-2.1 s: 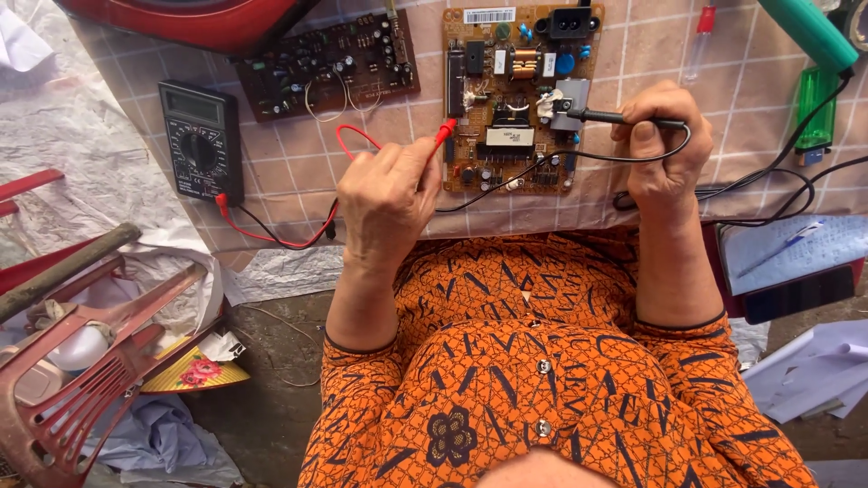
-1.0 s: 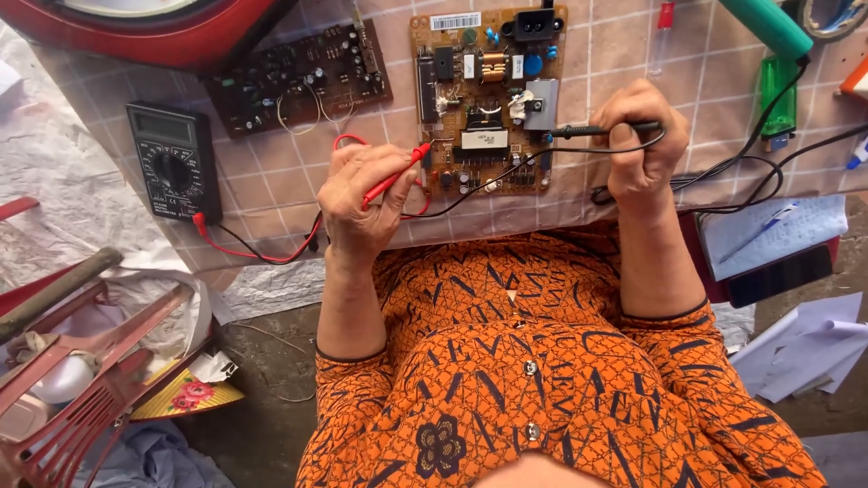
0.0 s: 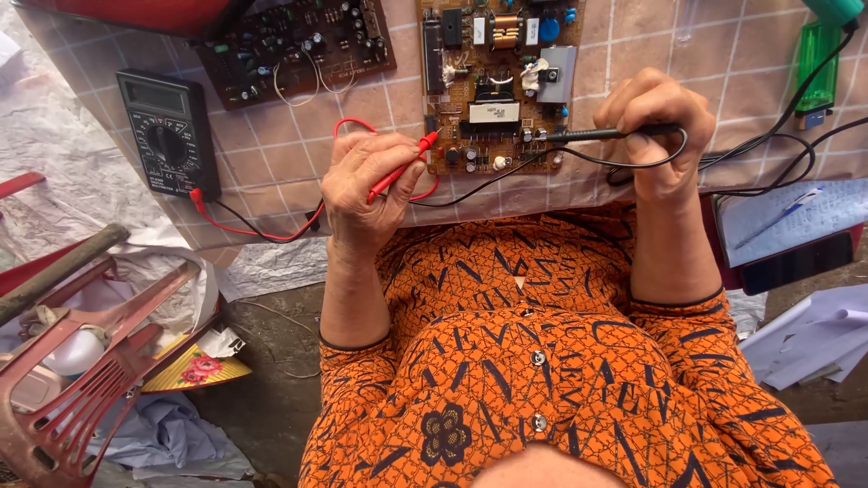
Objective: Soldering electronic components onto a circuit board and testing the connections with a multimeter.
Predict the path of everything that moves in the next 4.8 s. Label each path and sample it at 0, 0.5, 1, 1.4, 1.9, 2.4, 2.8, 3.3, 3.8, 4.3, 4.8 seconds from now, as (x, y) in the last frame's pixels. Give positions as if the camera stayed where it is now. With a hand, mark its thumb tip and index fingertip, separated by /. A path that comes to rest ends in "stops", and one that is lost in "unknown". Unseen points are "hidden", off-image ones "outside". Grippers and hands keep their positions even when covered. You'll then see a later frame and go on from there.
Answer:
red multimeter probe: (401, 168) (421, 169) (429, 167) (421, 168) (390, 191) (422, 204) (408, 206) (405, 195) (408, 194) (418, 203) (421, 203)
black multimeter probe: (606, 134) (597, 128) (584, 126) (594, 116) (597, 208) (586, 196) (599, 190) (596, 184) (597, 193) (580, 212) (576, 198)
left hand: (419, 158)/(417, 152) (440, 166)/(438, 156) (449, 161)/(446, 152) (439, 162)/(436, 154) (409, 183)/(407, 177) (443, 202)/(440, 192) (429, 204)/(425, 195) (418, 187)/(415, 182) (421, 189)/(417, 186) (440, 206)/(436, 196) (439, 204)/(438, 196)
right hand: (625, 130)/(624, 128) (610, 122)/(605, 127) (597, 117)/(595, 124) (607, 114)/(603, 114) (621, 219)/(612, 209) (596, 219)/(591, 214) (611, 203)/(605, 205) (614, 200)/(607, 199) (619, 196)/(609, 205) (582, 236)/(585, 233) (585, 209)/(582, 214)

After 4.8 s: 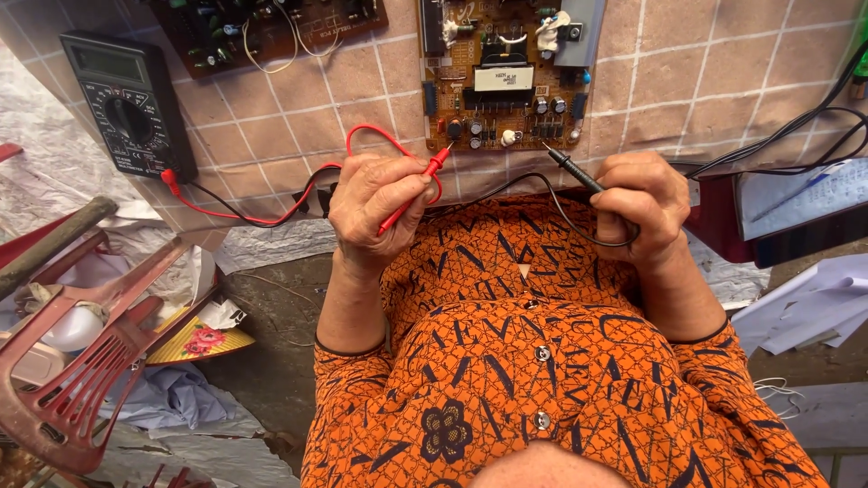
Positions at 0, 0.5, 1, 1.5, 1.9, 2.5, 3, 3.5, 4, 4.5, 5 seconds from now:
red multimeter probe: (414, 192) (409, 190) (402, 182) (410, 200) (410, 194) (409, 192) (408, 191) (409, 190) (415, 188) (428, 167) (428, 159)
black multimeter probe: (589, 184) (600, 182) (607, 180) (610, 177) (610, 175) (609, 173) (611, 164) (608, 161) (605, 161) (622, 168) (629, 124)
left hand: (434, 193)/(432, 183) (431, 187)/(427, 179) (423, 178)/(419, 170) (423, 195)/(420, 192) (426, 187)/(423, 183) (432, 188)/(427, 178) (432, 190)/(427, 180) (434, 186)/(427, 179) (432, 185)/(432, 177) (453, 167)/(446, 157) (453, 155)/(447, 150)
right hand: (599, 197)/(594, 201) (612, 190)/(606, 203) (619, 189)/(613, 198) (635, 181)/(621, 193) (633, 188)/(623, 190) (620, 190)/(615, 188) (619, 185)/(613, 182) (620, 184)/(613, 178) (621, 196)/(615, 182) (634, 201)/(630, 192) (649, 148)/(633, 142)

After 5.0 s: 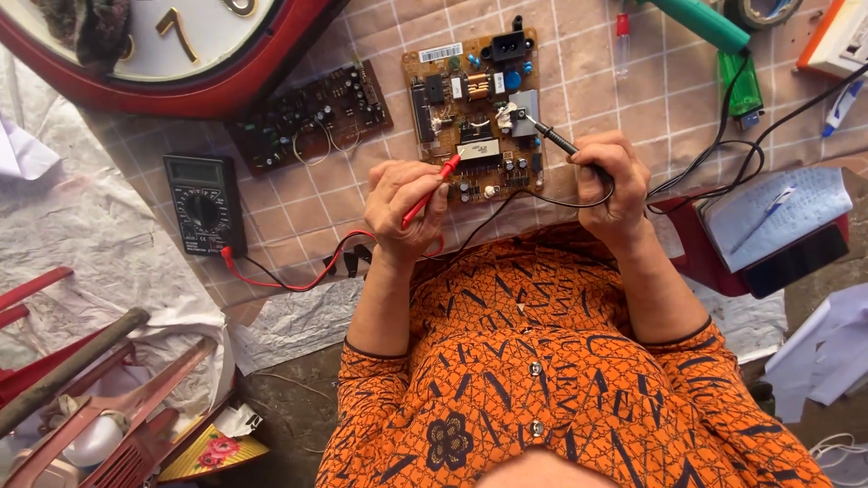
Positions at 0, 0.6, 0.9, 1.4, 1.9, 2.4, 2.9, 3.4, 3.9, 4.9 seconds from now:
red multimeter probe: (431, 190) (422, 165) (422, 163) (419, 150) (416, 119) (416, 122) (414, 122) (417, 129) (418, 125) (436, 84)
black multimeter probe: (570, 149) (568, 150) (573, 147) (575, 140) (581, 87) (578, 74) (580, 71) (565, 82) (569, 87) (569, 91)
left hand: (448, 185)/(444, 182) (437, 161)/(431, 153) (438, 154)/(434, 151) (435, 141)/(430, 138) (429, 104)/(427, 106) (426, 112)/(423, 111) (425, 112)/(422, 110) (428, 114)/(427, 118) (434, 116)/(428, 114) (456, 74)/(451, 70)
right hand: (586, 162)/(577, 162) (587, 169)/(575, 164) (592, 166)/(580, 163) (595, 158)/(583, 156) (600, 96)/(589, 105) (596, 83)/(584, 89) (602, 79)/(587, 85) (583, 92)/(571, 96) (586, 95)/(572, 102) (584, 101)/(572, 102)

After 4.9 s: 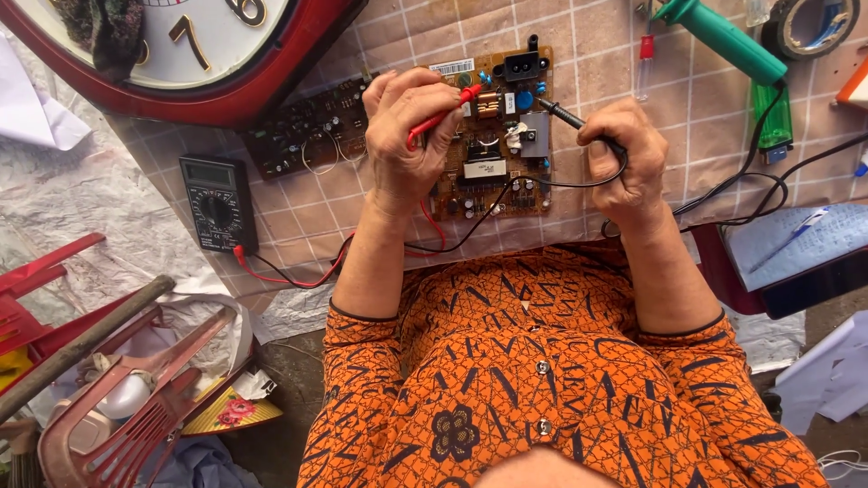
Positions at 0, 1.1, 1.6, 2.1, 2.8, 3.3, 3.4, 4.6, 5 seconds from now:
red multimeter probe: (442, 115) (431, 117) (422, 115) (416, 122) (423, 119) stops
left hand: (463, 106)/(458, 102) (449, 106)/(444, 109) (439, 101)/(433, 107) (432, 105)/(426, 111) (443, 106)/(432, 110) (437, 110)/(433, 122) (438, 110)/(434, 121) (441, 112)/(439, 123) (440, 105)/(437, 119)
right hand: (595, 138)/(583, 137) (599, 136)/(585, 136) (605, 134)/(590, 131) (596, 129)/(582, 129) (590, 133)/(590, 130) (604, 126)/(596, 124) stops

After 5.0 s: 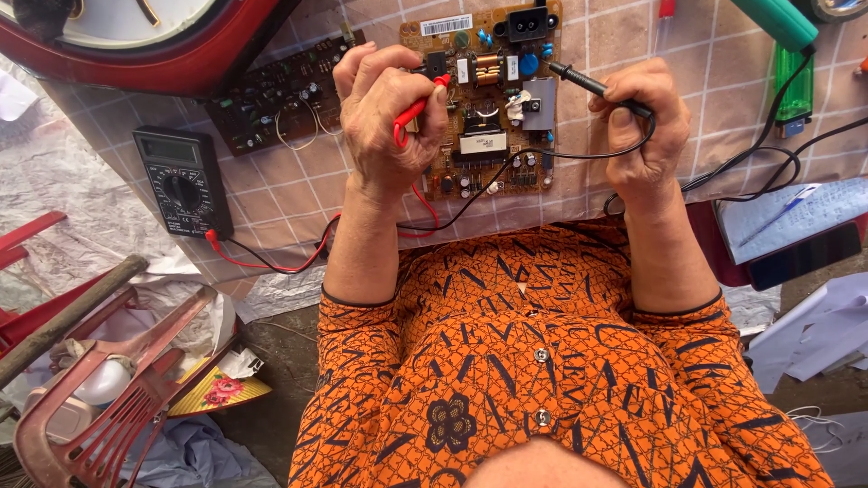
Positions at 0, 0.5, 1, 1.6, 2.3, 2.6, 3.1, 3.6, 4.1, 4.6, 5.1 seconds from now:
red multimeter probe: (420, 103) (415, 104) (428, 121) (408, 170) (393, 185) (398, 192) (414, 188) (401, 188) (396, 183) (400, 191) (415, 205)
black multimeter probe: (597, 88) (598, 106) (609, 123) (599, 127) (587, 138) (586, 149) (567, 150) (582, 141) (592, 149) (599, 146) (575, 164)
left hand: (437, 80)/(433, 96) (431, 84)/(426, 97) (450, 104)/(441, 119) (420, 157)/(422, 163) (399, 173)/(401, 177) (405, 180)/(405, 187) (425, 178)/(426, 181) (413, 177)/(413, 180) (402, 169)/(404, 178) (408, 178)/(407, 188) (427, 191)/(422, 199)
right hand: (621, 104)/(609, 98) (634, 115)/(615, 113) (648, 124)/(626, 123) (633, 129)/(615, 129) (624, 134)/(610, 134) (611, 138)/(599, 140) (579, 148)/(572, 144) (615, 143)/(608, 137) (616, 141)/(611, 137) (622, 137)/(612, 134) (591, 158)/(580, 155)

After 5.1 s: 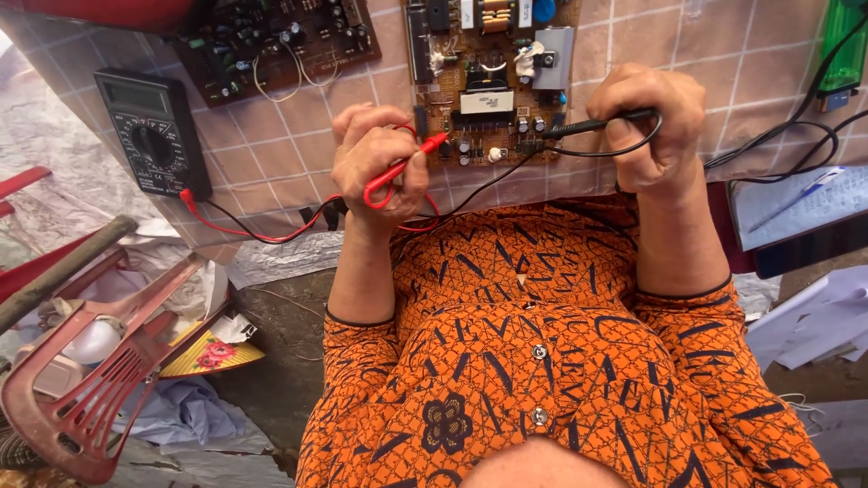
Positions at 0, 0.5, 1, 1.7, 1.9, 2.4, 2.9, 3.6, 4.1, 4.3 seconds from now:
red multimeter probe: (406, 164) (394, 174) (399, 191) (411, 189) (408, 194) (411, 198) (410, 202) (411, 201) (426, 190) (426, 190)
black multimeter probe: (593, 125) (602, 127) (603, 125) (609, 132) (600, 139) (551, 175) (536, 185) (525, 183) (603, 189) (601, 181)
left hand: (419, 148)/(414, 158) (403, 160)/(399, 170) (408, 177)/(408, 187) (427, 181)/(422, 178) (420, 192)/(420, 182) (423, 197)/(422, 188) (424, 198)/(422, 190) (424, 198)/(425, 188) (439, 187)/(440, 182) (439, 184)/(438, 183)
right hand: (612, 117)/(599, 115) (621, 119)/(611, 117) (624, 115)/(613, 114) (630, 122)/(624, 128) (616, 131)/(605, 141) (558, 182)/(555, 176) (539, 215)/(543, 191) (528, 205)/(524, 188) (618, 194)/(616, 192) (620, 179)/(612, 185)

